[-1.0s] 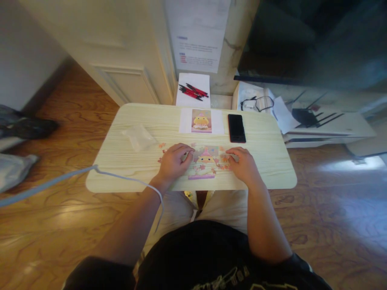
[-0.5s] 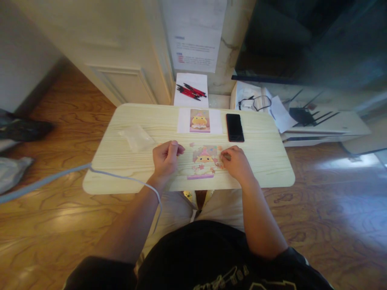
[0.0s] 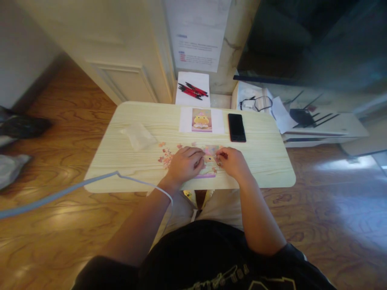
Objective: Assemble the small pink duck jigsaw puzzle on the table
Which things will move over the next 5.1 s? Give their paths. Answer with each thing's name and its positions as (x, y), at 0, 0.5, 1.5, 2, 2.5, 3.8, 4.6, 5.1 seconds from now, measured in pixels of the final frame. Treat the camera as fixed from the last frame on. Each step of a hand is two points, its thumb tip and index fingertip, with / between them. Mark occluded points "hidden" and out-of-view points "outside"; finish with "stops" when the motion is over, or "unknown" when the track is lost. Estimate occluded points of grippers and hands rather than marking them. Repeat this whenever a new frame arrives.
left hand: (202, 160)/(206, 156) (203, 160)/(206, 159) (172, 143)/(180, 151) (202, 171)/(205, 169) (203, 172)/(207, 168) (204, 174)/(206, 171) (202, 172)/(205, 169) (205, 166)/(203, 148)
right hand: (220, 157)/(216, 157) (218, 156)/(218, 154) (180, 177)/(172, 176) (220, 167)/(215, 164) (219, 167)/(214, 161) (208, 147)/(196, 148) (231, 148)/(222, 147) (245, 162)/(240, 159)

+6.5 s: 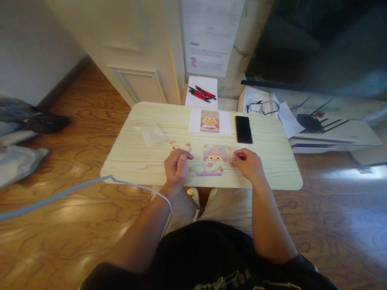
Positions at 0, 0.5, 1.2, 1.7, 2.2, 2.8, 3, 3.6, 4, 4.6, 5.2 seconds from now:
left hand: (183, 155)/(192, 160) (169, 150)/(179, 156) (178, 164)/(178, 161) (179, 163)/(179, 157) (207, 174)/(211, 167) (217, 174)/(217, 162) (218, 174)/(216, 162) (217, 173)/(215, 158) stops
right hand: (234, 157)/(234, 155) (223, 161)/(219, 159) (195, 153)/(192, 152) (192, 150)/(189, 149) (214, 140)/(209, 139) (208, 147)/(203, 148) (209, 147)/(203, 147) (212, 142)/(209, 142) (209, 145)/(207, 146) stops

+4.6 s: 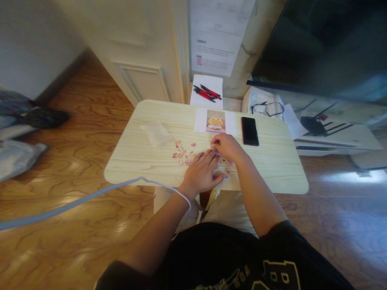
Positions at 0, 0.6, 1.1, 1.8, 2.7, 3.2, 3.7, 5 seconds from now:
left hand: (225, 176)/(222, 157) (225, 176)/(222, 158) (221, 173)/(220, 160) (218, 170)/(219, 165) (218, 173)/(219, 169) (219, 173)/(220, 168) (210, 163)/(214, 162) (185, 166)/(191, 162)
right hand: (214, 145)/(212, 146) (214, 146)/(212, 147) (220, 145)/(219, 146) (234, 161)/(231, 156) (240, 162)/(234, 158) (257, 161)/(248, 155) (243, 167)/(241, 165) (207, 162)/(200, 158)

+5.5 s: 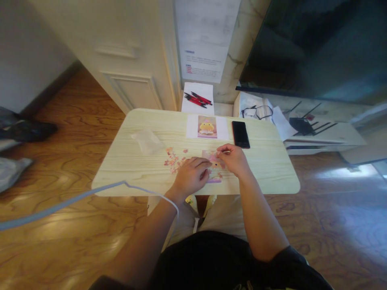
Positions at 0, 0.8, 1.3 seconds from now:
right hand: (218, 153)/(217, 152) (213, 151)/(208, 151) (211, 150)/(208, 150)

